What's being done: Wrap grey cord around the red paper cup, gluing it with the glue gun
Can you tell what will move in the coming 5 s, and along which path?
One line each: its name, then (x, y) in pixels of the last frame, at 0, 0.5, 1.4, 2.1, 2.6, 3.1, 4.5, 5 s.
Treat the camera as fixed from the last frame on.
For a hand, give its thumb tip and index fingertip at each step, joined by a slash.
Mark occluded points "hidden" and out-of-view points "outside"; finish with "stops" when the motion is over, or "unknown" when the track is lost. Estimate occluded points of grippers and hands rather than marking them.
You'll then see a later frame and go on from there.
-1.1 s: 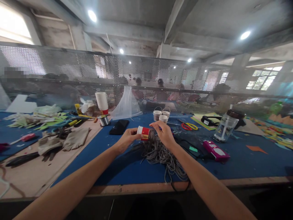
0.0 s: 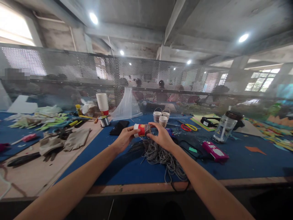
blue glue gun: (169, 131) (169, 131) (163, 129) (165, 127) (160, 115) (157, 121) (154, 129) (154, 128)
left hand: (139, 130)/(141, 128) (139, 129)/(141, 128) (137, 127)/(138, 126) stops
right hand: (147, 134)/(147, 124) (146, 135)/(148, 124) (165, 128)/(166, 127) (166, 130)/(167, 132) (160, 119)/(161, 121) (153, 125)/(155, 128) (149, 132)/(153, 130) (149, 132)/(153, 130)

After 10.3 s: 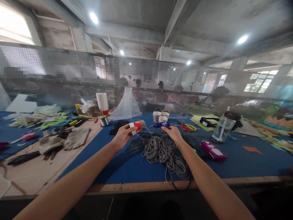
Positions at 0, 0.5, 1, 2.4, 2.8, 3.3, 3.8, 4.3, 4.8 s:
red paper cup: (137, 126) (139, 128) (139, 128) (141, 131) stops
blue glue gun: (163, 125) (164, 130) (169, 131) stops
left hand: (137, 128)/(136, 125) (138, 129)/(137, 126) (138, 129)/(138, 126) (142, 132)/(143, 129) (142, 133)/(142, 130) stops
right hand: (161, 126)/(165, 132) (165, 131)/(169, 133) (142, 133)/(144, 126) (146, 128)/(146, 128) stops

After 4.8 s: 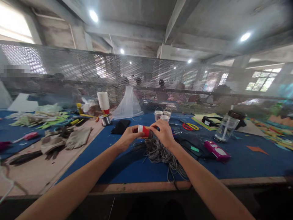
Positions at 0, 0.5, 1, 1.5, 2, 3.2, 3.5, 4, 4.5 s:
red paper cup: (145, 131) (145, 132) (145, 132) (144, 129) (143, 129) (140, 127) (139, 126) stops
blue glue gun: (171, 131) (171, 131) (171, 131) (171, 131) (171, 131) (165, 120) (162, 115) (160, 120) (156, 124)
left hand: (144, 134)/(145, 130) (144, 135)/(145, 131) (145, 135)/(146, 131) (143, 132)/(144, 127) (140, 128)/(143, 126) (137, 125)/(138, 124) stops
right hand: (149, 127)/(149, 128) (149, 128)/(150, 128) (149, 126)/(149, 128) (150, 126)/(148, 123) (149, 128)/(148, 123) (167, 123)/(167, 125) (161, 120)/(162, 121) (154, 123)/(155, 122) (150, 128)/(151, 128)

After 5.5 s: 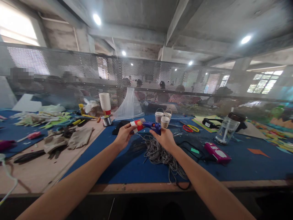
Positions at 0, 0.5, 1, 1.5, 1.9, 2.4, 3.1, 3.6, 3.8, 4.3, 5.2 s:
blue glue gun: (155, 127) (155, 127) (155, 127) (155, 127) (155, 128) (155, 127) (155, 127) (155, 128) (154, 128) (155, 129) (165, 123)
right hand: (149, 131)/(152, 130) (150, 131)/(153, 130) (150, 131)/(153, 130) (150, 131)/(154, 131) (150, 131)/(153, 130) (150, 131)/(153, 129) (150, 131)/(154, 130) (150, 132)/(154, 130) (150, 132)/(154, 131) (151, 132)/(154, 131) (161, 123)/(161, 128)

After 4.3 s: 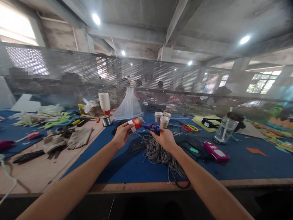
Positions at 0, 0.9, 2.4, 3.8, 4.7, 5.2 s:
red paper cup: (136, 124) (137, 125) (144, 130) (147, 133) stops
blue glue gun: (154, 128) (164, 122) (172, 132) hidden hidden hidden
left hand: (134, 124)/(133, 122) (135, 125)/(134, 123) (143, 131)/(143, 128) (145, 135)/(146, 131) stops
right hand: (150, 132)/(154, 131) (161, 123)/(160, 128) (149, 130)/(149, 131) stops

